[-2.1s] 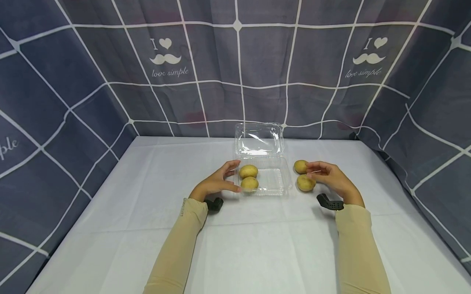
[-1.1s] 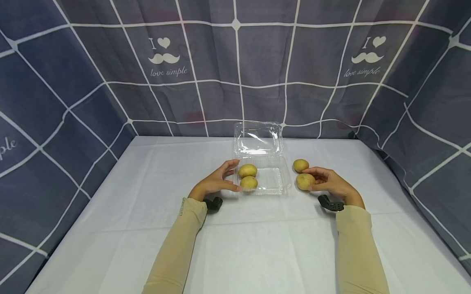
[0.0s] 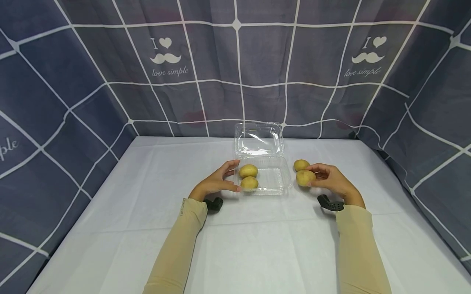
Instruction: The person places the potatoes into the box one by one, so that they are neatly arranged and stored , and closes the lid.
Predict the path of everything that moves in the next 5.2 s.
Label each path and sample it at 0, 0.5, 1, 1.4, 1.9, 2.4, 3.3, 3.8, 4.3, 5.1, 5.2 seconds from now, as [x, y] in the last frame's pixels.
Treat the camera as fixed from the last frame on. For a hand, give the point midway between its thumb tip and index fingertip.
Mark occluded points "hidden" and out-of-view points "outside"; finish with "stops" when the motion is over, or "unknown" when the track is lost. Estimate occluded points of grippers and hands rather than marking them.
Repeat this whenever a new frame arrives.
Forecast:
round yellow potato: [305, 178] [303, 173] [298, 170] [292, 170] [286, 171] [280, 171] [272, 175] [271, 178] [270, 180] [273, 182] [274, 182]
right hand: [307, 178] [305, 173] [300, 170] [294, 170] [287, 171] [282, 171] [274, 175] [273, 178] stops

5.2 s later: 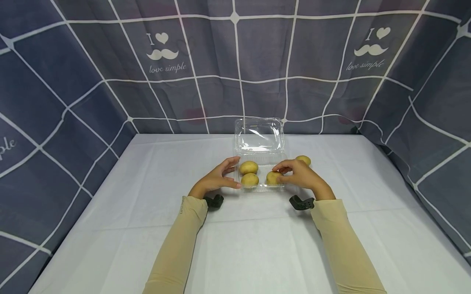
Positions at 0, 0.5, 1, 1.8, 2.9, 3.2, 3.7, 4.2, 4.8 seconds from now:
right hand: [275, 177] [275, 174] [282, 161] [308, 153] [306, 161] [306, 162] [306, 162] [304, 158] [297, 158]

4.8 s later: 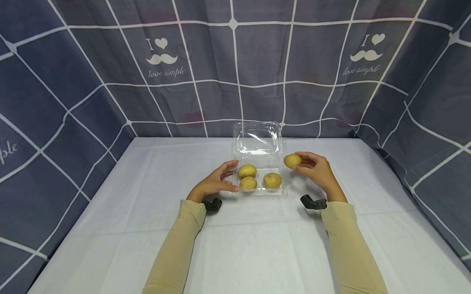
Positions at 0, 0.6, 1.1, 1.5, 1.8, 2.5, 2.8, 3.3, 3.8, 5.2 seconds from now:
small yellow potato: [292, 161] [283, 164] [277, 165] [275, 165] [272, 165] [269, 166] [269, 167] [264, 169] stops
right hand: [295, 161] [286, 164] [279, 165] [276, 164] [272, 164] [270, 164] [269, 165] [268, 167] [269, 165] [283, 147]

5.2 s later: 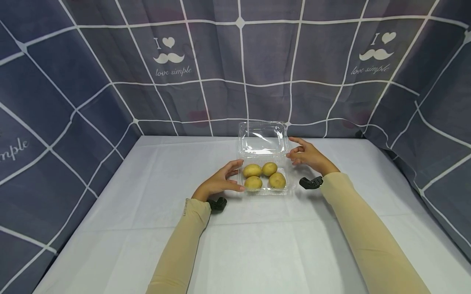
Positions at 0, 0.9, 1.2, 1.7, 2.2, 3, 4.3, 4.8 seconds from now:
clear plastic box's hinged lid: [263, 139] [263, 138] [263, 138] [264, 136] [264, 136] [267, 141] [267, 159] [267, 163]
right hand: [289, 147] [285, 150] [285, 150] [286, 149] [288, 151] [291, 157] [293, 162] [294, 159]

